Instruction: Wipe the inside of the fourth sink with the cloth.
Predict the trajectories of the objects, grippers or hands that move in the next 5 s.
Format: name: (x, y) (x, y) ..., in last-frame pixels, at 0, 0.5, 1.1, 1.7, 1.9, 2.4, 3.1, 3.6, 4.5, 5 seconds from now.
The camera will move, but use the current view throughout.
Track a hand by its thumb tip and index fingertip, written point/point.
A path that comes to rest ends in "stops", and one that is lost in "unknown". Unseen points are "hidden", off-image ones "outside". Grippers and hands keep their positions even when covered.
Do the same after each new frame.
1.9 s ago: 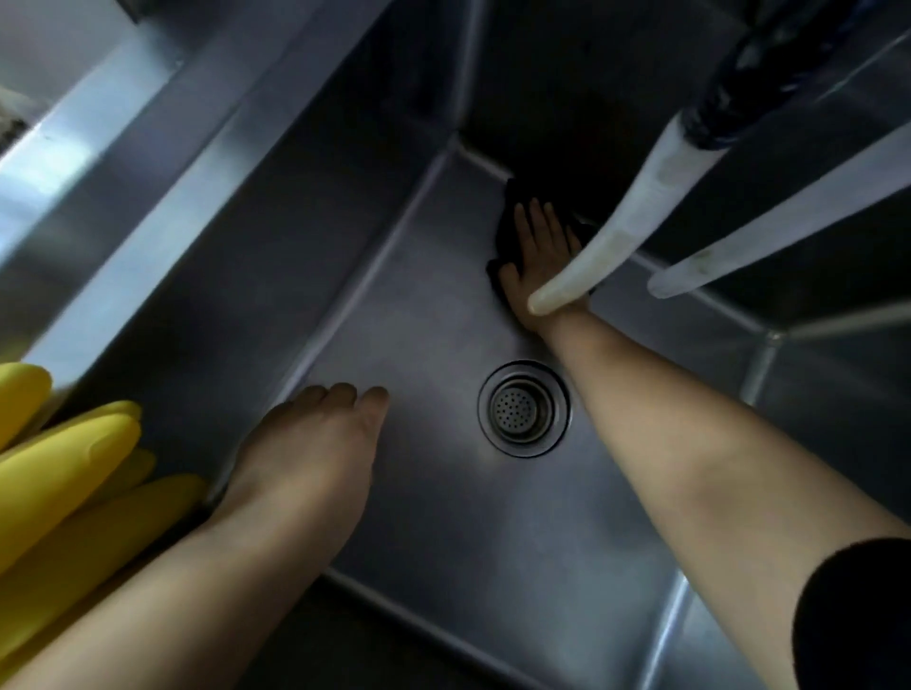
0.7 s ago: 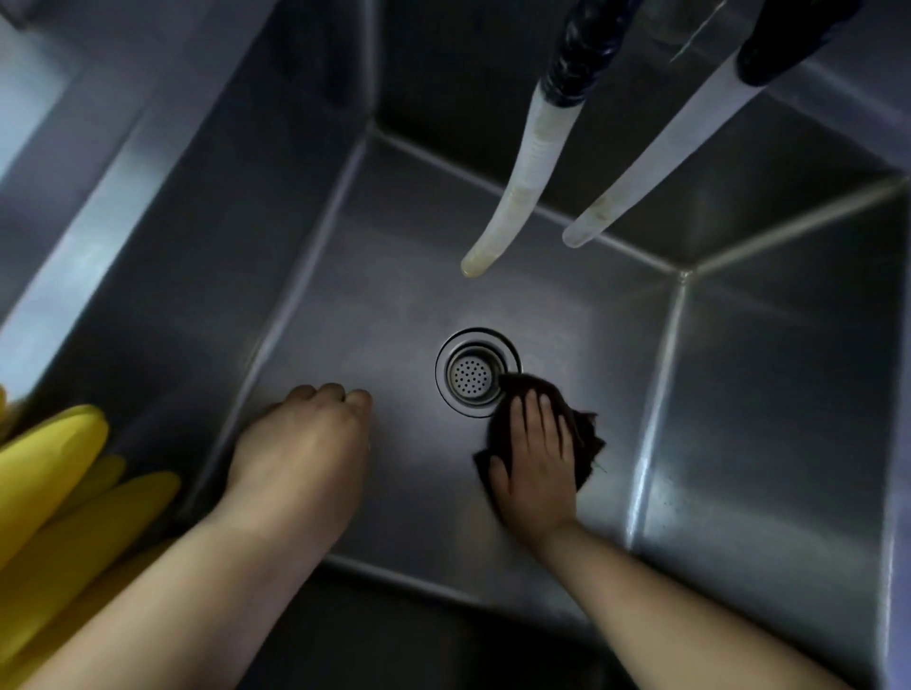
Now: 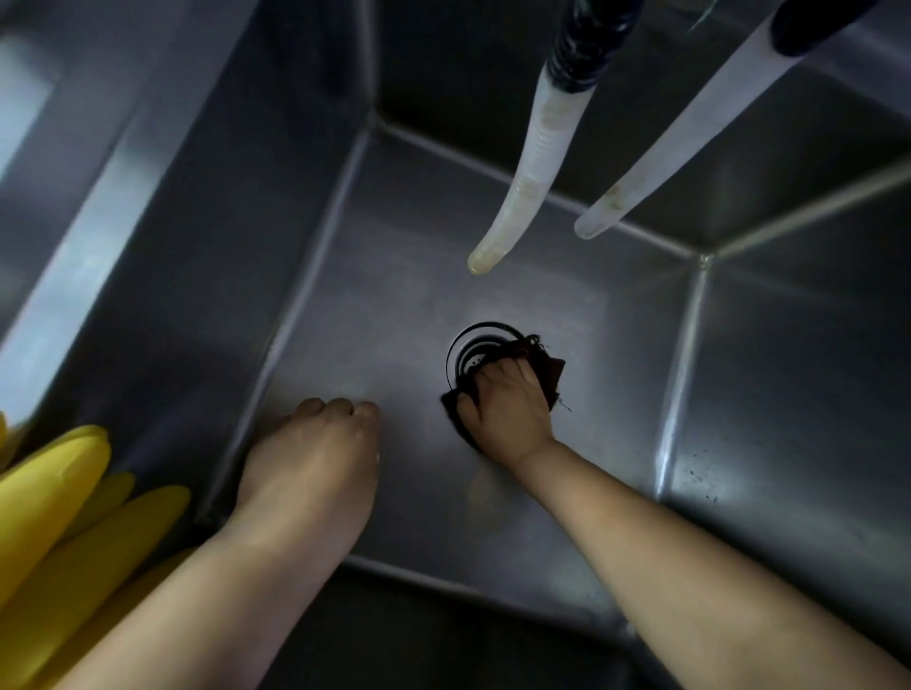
dark brown cloth: (508, 387) (514, 375) (520, 380) (527, 389) (569, 417) (466, 470) (504, 274) (529, 444) (432, 190) (357, 365)
left hand: (370, 425)/(373, 410) (382, 428)/(380, 394) (449, 381)/(477, 342) (454, 389)/(477, 355) (449, 392)/(475, 353) (346, 401)/(348, 346) (320, 386)/(302, 352) (307, 376)/(296, 343) (273, 359)/(276, 336) (269, 353)/(266, 338)
right hand: (465, 394)/(481, 396) (464, 400)/(486, 368) (476, 393)/(474, 370) (489, 417)/(487, 386) (526, 457)/(537, 395) (439, 550)/(422, 469) (457, 307)/(466, 252) (481, 494)/(496, 424) (382, 212)/(402, 158) (306, 438)/(302, 368)

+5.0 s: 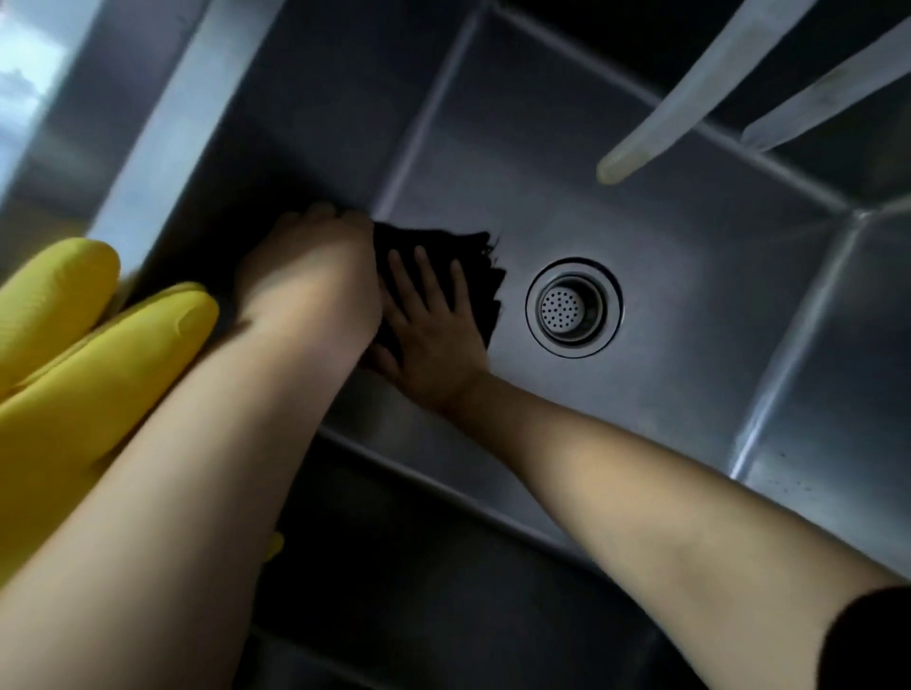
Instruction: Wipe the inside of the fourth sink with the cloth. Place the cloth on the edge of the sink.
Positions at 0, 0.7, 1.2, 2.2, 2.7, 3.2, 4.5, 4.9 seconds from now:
dark brown cloth: (434, 285) (654, 393) (584, 172) (618, 442) (683, 565) (896, 665) hidden hidden
left hand: (358, 249)/(356, 235) (369, 263)/(372, 222) (399, 270)/(395, 240) (424, 303)/(428, 268) (460, 311)/(471, 306) (609, 526)/(644, 426) unknown
right hand: (376, 350)/(379, 279) (600, 435)/(617, 361) (522, 210)/(542, 144) (572, 501)/(584, 423) (715, 572)/(701, 505) (885, 624)/outside unknown

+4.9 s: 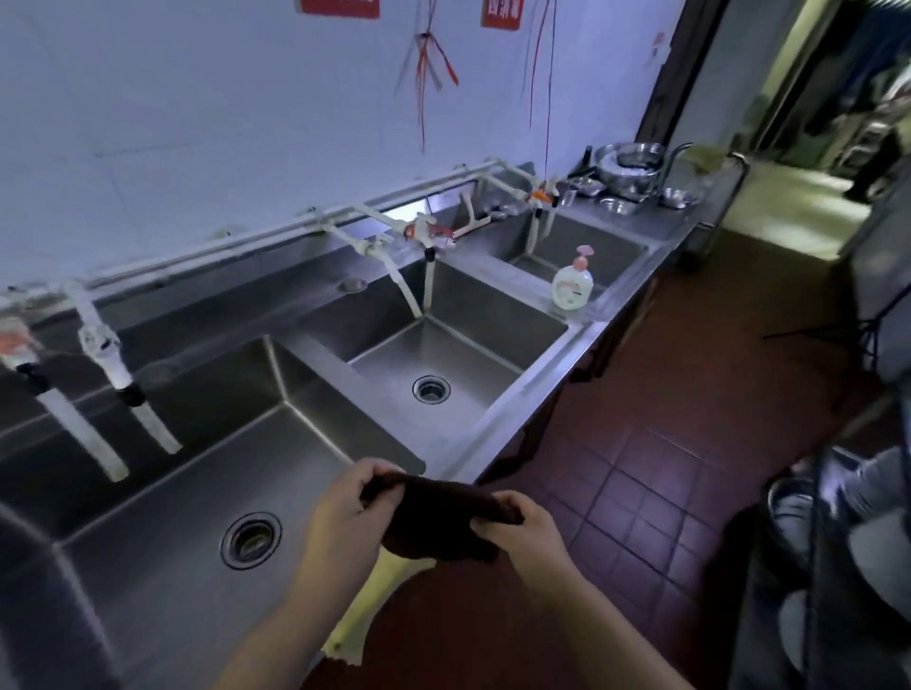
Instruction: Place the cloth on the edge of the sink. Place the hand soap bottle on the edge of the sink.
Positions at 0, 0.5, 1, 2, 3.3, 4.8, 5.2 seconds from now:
dark brown cloth: (438, 518) (547, 379) (665, 309) (665, 219) (590, 219) stops
white hand soap bottle with pink pump: (572, 285) (572, 285) (572, 285) hidden hidden (598, 255) (599, 251)
left hand: (395, 489)/(409, 490) (515, 357)/(527, 352) (639, 292)/(649, 286) (645, 217)/(647, 216) (577, 217)/(575, 217) (627, 267)/(630, 255) (619, 261)/(623, 249)
right hand: (472, 527)/(477, 515) (582, 382)/(589, 374) (696, 309)/(699, 305) (686, 214)/(686, 208) (593, 206)/(591, 201) (597, 238)/(576, 231) (595, 236)/(586, 236)

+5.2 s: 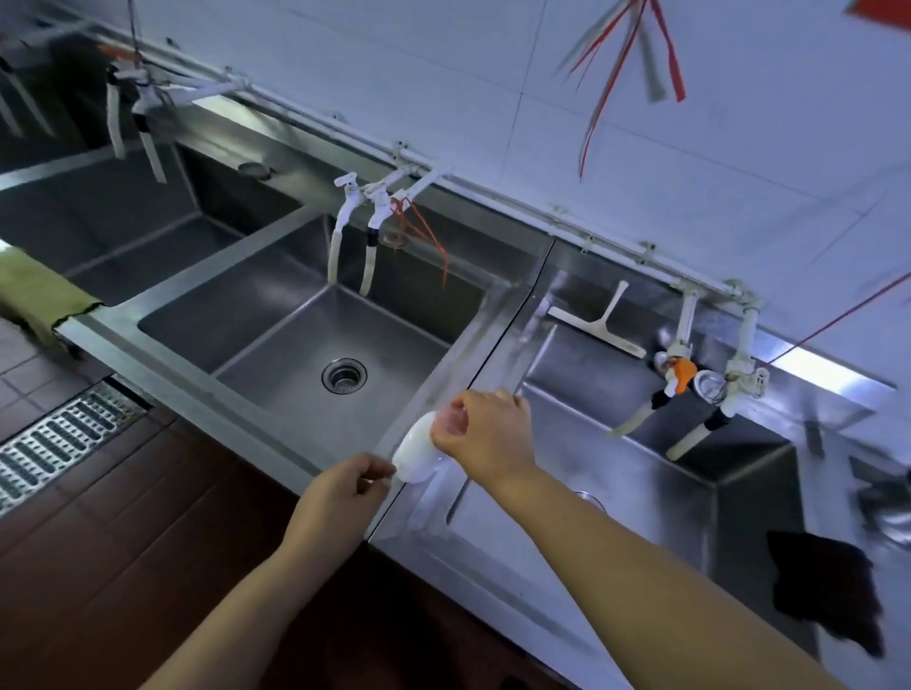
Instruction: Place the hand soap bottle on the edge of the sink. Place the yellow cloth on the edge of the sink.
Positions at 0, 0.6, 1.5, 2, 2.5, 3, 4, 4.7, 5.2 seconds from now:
white hand soap bottle with pink pump: (421, 445) (701, 497) (793, 389) (796, 390) (788, 391) stops
left hand: (385, 485)/(397, 477) (636, 478)/(654, 475) (711, 462)/(723, 462) (712, 461)/(730, 462) (643, 456)/(643, 452) (253, 455)/(263, 446) outside outside outside
right hand: (438, 421)/(450, 412) (722, 475)/(738, 476) (817, 363)/(823, 378) (822, 361)/(840, 369) (744, 366)/(735, 358) (350, 389)/(359, 391) (12, 278)/(33, 285) (51, 274)/(39, 280) (43, 280)/(37, 283)

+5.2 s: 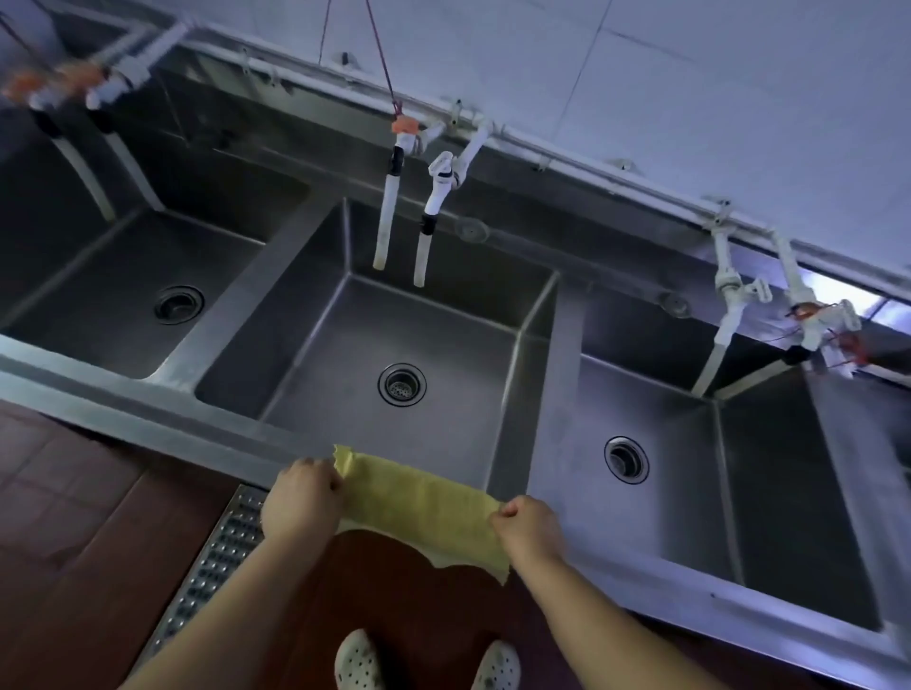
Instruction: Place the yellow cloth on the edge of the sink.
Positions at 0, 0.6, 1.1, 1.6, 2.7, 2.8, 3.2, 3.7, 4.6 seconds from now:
yellow cloth: (421, 512) (505, 421) (494, 516) (492, 537) (485, 540) (488, 541) (526, 528) (719, 540) outside
left hand: (327, 481)/(336, 485) (419, 403)/(433, 379) (419, 515)/(426, 509) (417, 532)/(417, 521) (459, 568)/(398, 549) (472, 566)/(410, 571) (496, 517)/(471, 506) (706, 501)/(739, 490) outside
right hand: (495, 510)/(496, 518) (590, 453)/(607, 439) (583, 548)/(584, 535) (576, 543)/(581, 548) (500, 495)/(502, 493) (507, 498)/(511, 497) (562, 483)/(556, 457) (808, 560)/(807, 529) outside

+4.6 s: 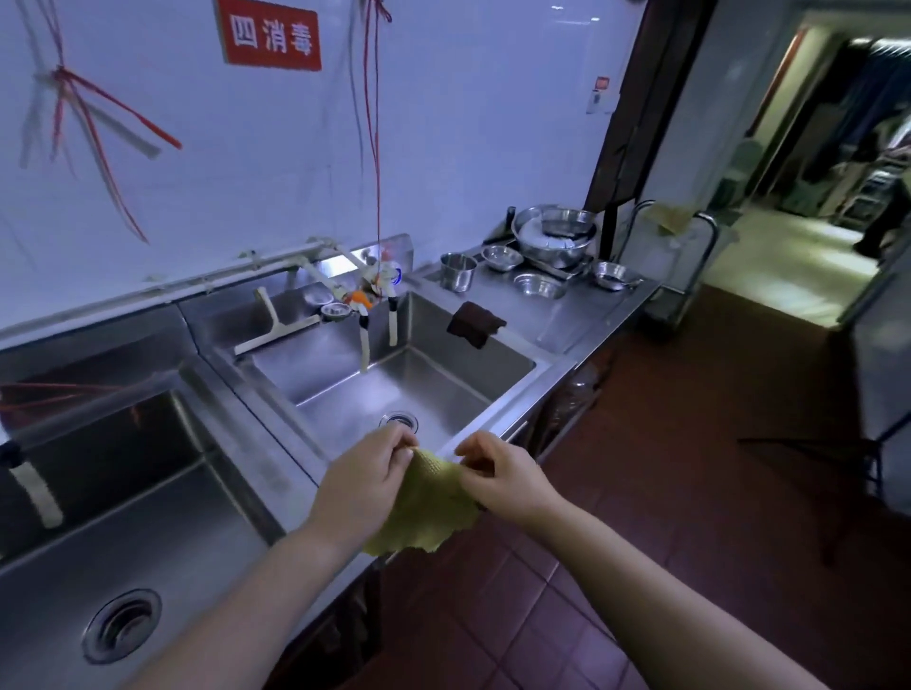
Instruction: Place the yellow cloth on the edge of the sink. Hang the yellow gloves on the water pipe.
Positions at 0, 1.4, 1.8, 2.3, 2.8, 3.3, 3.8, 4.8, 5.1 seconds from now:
yellow cloth: (423, 501) (520, 291) (488, 289) (435, 262) (433, 279) (430, 276) (438, 290) stops
left hand: (408, 451)/(416, 451) (497, 285)/(499, 291) (468, 281)/(470, 282) (427, 267)/(424, 264) (432, 290)/(433, 285) (427, 289)/(428, 282) (438, 306)/(438, 297) (453, 360)/(447, 361) (425, 465)/(416, 465)
right hand: (461, 479)/(452, 462) (527, 280)/(533, 279) (493, 277)/(497, 276) (451, 257)/(446, 252) (449, 278)/(447, 273) (443, 273)/(440, 268) (456, 287)/(450, 287) (457, 328)/(459, 334) (423, 397)/(426, 403)

